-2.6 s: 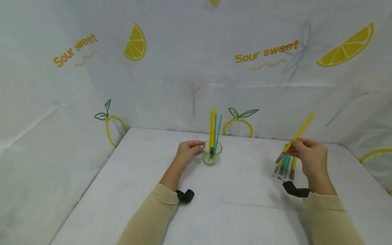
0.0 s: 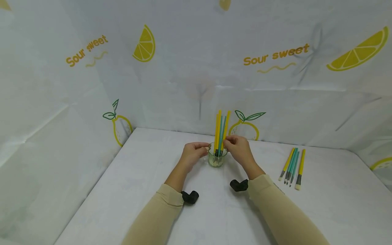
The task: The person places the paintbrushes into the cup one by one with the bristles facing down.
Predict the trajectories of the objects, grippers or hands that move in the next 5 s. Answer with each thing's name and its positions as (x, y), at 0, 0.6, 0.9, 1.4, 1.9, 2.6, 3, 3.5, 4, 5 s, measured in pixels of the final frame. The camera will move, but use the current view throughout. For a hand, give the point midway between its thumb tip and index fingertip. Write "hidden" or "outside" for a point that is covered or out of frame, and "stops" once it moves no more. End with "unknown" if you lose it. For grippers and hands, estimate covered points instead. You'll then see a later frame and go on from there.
right hand: (228, 140) (227, 139) (227, 139) (230, 138) (264, 141) (310, 154) (312, 169) stops

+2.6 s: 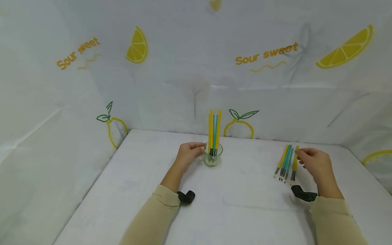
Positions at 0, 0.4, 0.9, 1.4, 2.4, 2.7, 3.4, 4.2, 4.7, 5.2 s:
flat yellow paintbrush: (295, 165) (295, 165) (294, 164) (294, 165) (294, 165) (294, 160) (266, 130) (232, 121) (222, 130) (217, 135)
right hand: (303, 151) (305, 165) (303, 167) (303, 168) (304, 166) (303, 163) (267, 136) (236, 124) (226, 134) (222, 138)

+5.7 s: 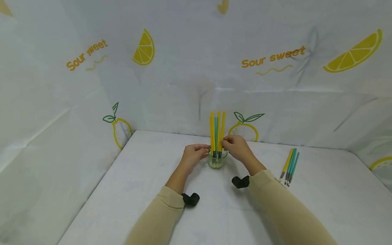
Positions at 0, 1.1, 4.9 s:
thin teal paintbrush: (294, 169) (294, 169) (294, 157)
right hand: (226, 141) (223, 142) (298, 156)

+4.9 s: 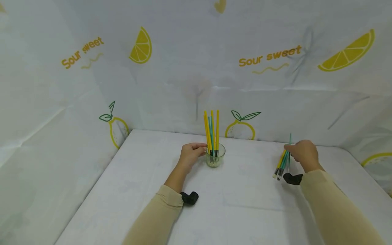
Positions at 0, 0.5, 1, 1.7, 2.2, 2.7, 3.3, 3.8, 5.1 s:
thin teal paintbrush: (290, 154) (259, 136) (245, 124) (226, 132) (222, 136) stops
right hand: (294, 153) (264, 132) (250, 124) (231, 131) (226, 136) (227, 139) (277, 139) (294, 149) (291, 163)

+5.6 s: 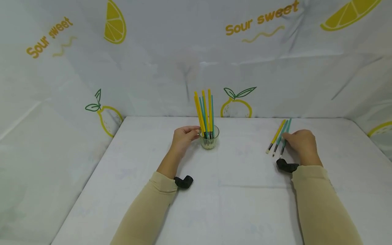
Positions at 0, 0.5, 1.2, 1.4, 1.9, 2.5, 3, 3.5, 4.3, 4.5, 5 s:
long teal paintbrush: (286, 138) (292, 130) (281, 115) (272, 112) (243, 98) (219, 110) (214, 118) stops
right hand: (294, 137) (296, 132) (282, 119) (272, 118) (243, 107) (222, 116) (219, 123) (218, 125) (225, 123) (236, 119) (276, 120)

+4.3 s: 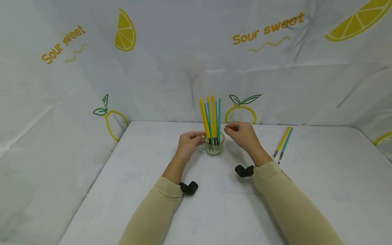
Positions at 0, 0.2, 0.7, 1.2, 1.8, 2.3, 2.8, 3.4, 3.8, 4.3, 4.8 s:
teal paintbrush with dark bristles: (285, 146) (285, 146) (285, 146) (285, 146) (285, 146) (286, 145) (286, 146) (287, 148) (288, 148) (290, 141) (293, 132)
right hand: (230, 129) (241, 125) (281, 127) (292, 131) (294, 141) (293, 146) (291, 149) (293, 151) (294, 152) (294, 144) (294, 136)

